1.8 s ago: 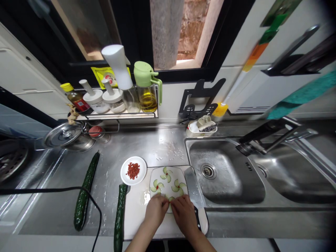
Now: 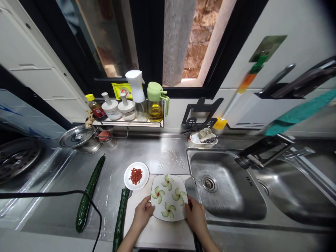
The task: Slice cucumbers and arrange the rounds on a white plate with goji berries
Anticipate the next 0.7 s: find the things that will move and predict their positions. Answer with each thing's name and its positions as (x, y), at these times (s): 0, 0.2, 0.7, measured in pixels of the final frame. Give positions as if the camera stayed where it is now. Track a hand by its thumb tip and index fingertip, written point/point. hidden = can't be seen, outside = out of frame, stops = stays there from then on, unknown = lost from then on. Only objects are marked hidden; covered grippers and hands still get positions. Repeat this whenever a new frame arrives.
left hand: (156, 204)/(154, 197) (156, 204)/(154, 196) (151, 199)/(150, 190)
right hand: (188, 203)/(184, 198) (188, 203)/(184, 199) (183, 196)/(184, 192)

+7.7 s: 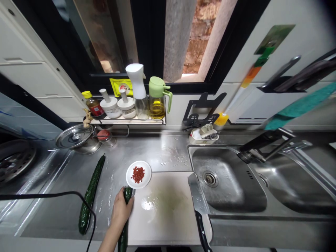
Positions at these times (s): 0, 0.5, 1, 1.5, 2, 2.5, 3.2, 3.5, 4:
cucumber with cut end: (125, 218) (125, 220) (126, 220) (127, 214) (127, 214) (126, 216) (131, 225) (147, 216) (148, 212)
empty white square plate: hidden hidden (259, 228) (172, 157) (170, 158) stops
black-handled kitchen knife: (199, 205) (199, 205) (199, 205) (199, 205) (199, 205) (199, 205) (199, 205) (200, 197) (199, 195)
left hand: (130, 196)/(123, 186) (130, 197)/(124, 187) (130, 197)/(124, 187) (130, 197)/(125, 188) (130, 197)/(125, 187) (130, 197)/(124, 190) (147, 208)/(150, 196) (165, 209)/(170, 194) (166, 204)/(170, 195)

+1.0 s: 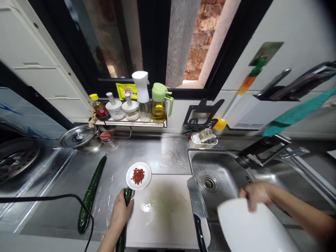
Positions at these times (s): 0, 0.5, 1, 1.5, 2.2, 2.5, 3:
cucumber with cut end: (124, 220) (125, 214) (126, 215) (125, 216) (130, 225) (145, 216) (146, 213)
empty white square plate: (255, 230) (171, 159) (170, 160) stops
black-handled kitchen knife: (198, 208) (198, 208) (198, 208) (198, 208) (198, 208) (197, 194) (196, 193)
left hand: (129, 198)/(124, 188) (129, 198)/(124, 188) (129, 198)/(124, 188) (129, 198)/(124, 191) (146, 209)/(148, 197) (163, 210)/(169, 196) (165, 206)/(169, 196)
right hand: (235, 174)/(232, 176) (180, 161)/(179, 159) (177, 161)/(177, 160) (177, 163)/(178, 163) (187, 184)/(190, 184) (195, 216)/(195, 213) (197, 229)/(193, 214)

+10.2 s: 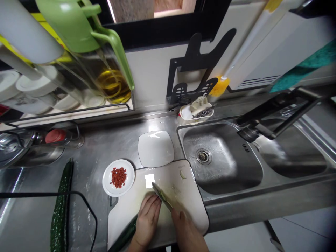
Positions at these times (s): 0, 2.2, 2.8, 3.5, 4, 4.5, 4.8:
black-handled kitchen knife: (165, 200) (169, 208) (166, 201) (170, 210) (181, 204) (184, 203) (190, 199)
cucumber slices: hidden hidden hidden hidden (167, 210) (169, 211) (176, 189)
left hand: (157, 205)/(161, 199) (157, 205)/(161, 199) (157, 206)/(162, 199) (157, 205)/(161, 199) (159, 206)/(163, 200) (164, 207)/(167, 200) (168, 188)/(173, 185)
right hand: (183, 220)/(171, 212) (192, 232)/(176, 222) (186, 223)/(171, 214) (195, 236)/(178, 220) (208, 236)/(189, 218) (212, 234)/(192, 218) (218, 231)/(198, 212)

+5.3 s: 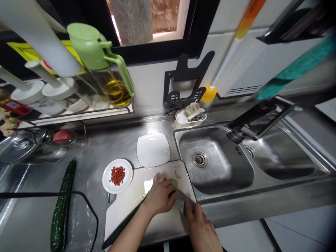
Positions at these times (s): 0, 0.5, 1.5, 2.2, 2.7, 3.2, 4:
black-handled kitchen knife: (183, 200) (170, 200) hidden hidden (163, 202) (162, 201) (159, 195)
left hand: (177, 193)/(176, 194) (153, 195)/(155, 190) (151, 199)/(154, 195) stops
right hand: (201, 221)/(188, 203) (187, 221)/(176, 211) unknown

